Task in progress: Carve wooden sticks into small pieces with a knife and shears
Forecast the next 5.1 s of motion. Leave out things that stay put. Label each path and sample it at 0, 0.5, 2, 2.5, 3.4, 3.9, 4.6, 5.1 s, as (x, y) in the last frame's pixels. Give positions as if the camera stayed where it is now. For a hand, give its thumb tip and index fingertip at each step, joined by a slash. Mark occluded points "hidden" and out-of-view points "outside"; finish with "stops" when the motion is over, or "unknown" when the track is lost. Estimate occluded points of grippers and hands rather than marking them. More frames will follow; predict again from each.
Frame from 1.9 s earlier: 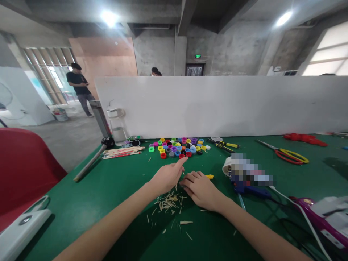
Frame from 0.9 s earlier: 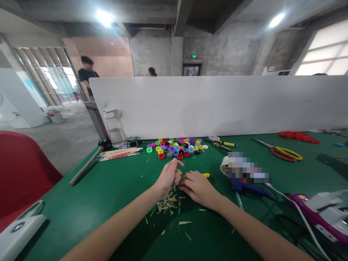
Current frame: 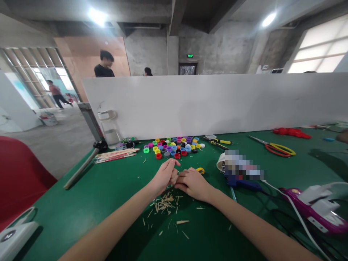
left hand: (176, 159)/(178, 166) (174, 160)/(177, 166) (180, 164)/(183, 169) (179, 163)/(181, 167) (179, 161)/(175, 170) (179, 163)/(176, 172) (178, 164)/(176, 173) (183, 169)/(179, 179)

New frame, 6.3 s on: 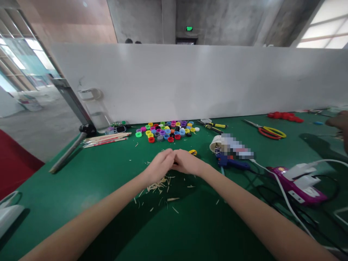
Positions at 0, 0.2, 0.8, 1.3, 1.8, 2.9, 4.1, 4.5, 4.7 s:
short wooden stick: (162, 167) (162, 167) (162, 167) (161, 168) (161, 168) (161, 165) (160, 161) (160, 162) (161, 164)
left hand: (174, 151)/(169, 161) (171, 148)/(166, 156) (166, 147)/(160, 152) (171, 147)/(165, 155) (162, 146)/(162, 147) (166, 141)/(161, 154) (163, 140)/(159, 150) (166, 145)/(167, 150) (167, 145)/(168, 151)

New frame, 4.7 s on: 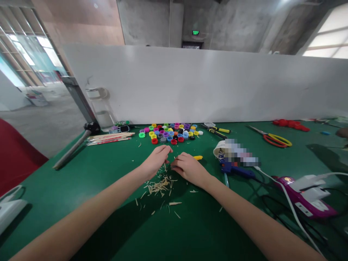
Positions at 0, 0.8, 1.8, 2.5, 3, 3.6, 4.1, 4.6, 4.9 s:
yellow utility knife: (197, 157) (197, 156) (198, 159) (199, 159) (198, 158) (202, 165) (201, 161) (200, 161) (198, 159)
left hand: (171, 148)/(172, 153) (175, 150)/(176, 155) (166, 156)/(168, 157) (174, 159)/(165, 165) (171, 162)/(168, 167) (169, 154)/(163, 159) (166, 151)/(160, 158) (168, 158)/(168, 159) (168, 159)/(170, 160)
right hand: (173, 169)/(172, 168) (173, 170)/(172, 169) (173, 171)/(173, 171) (174, 172)/(173, 171) (174, 172)/(173, 172) (173, 178)/(176, 179) (174, 171)/(174, 172) stops

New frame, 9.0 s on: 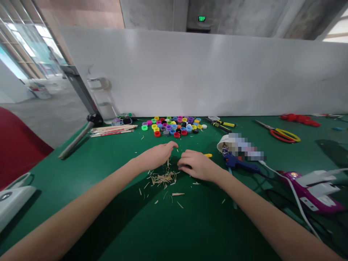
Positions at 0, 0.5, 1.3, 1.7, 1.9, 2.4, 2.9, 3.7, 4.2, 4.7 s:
left hand: (172, 151)/(176, 149) (173, 153)/(177, 155) (175, 156)/(175, 159) (177, 156)/(176, 161) (174, 154)/(175, 157) (174, 151)/(175, 151) (174, 151)/(175, 152) (173, 154)/(175, 155) (176, 153)/(173, 154) (175, 153)/(172, 157)

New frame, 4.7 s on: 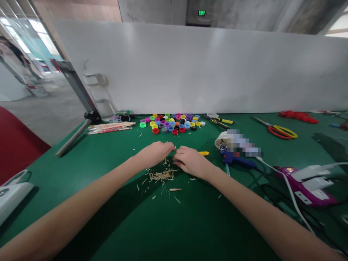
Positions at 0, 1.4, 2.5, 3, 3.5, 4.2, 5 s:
left hand: (173, 150)/(170, 154) (169, 148)/(162, 151) (163, 151)/(164, 155) (168, 146)/(163, 150) (166, 153)/(172, 148) (168, 153)/(163, 155) (169, 155)/(163, 156)

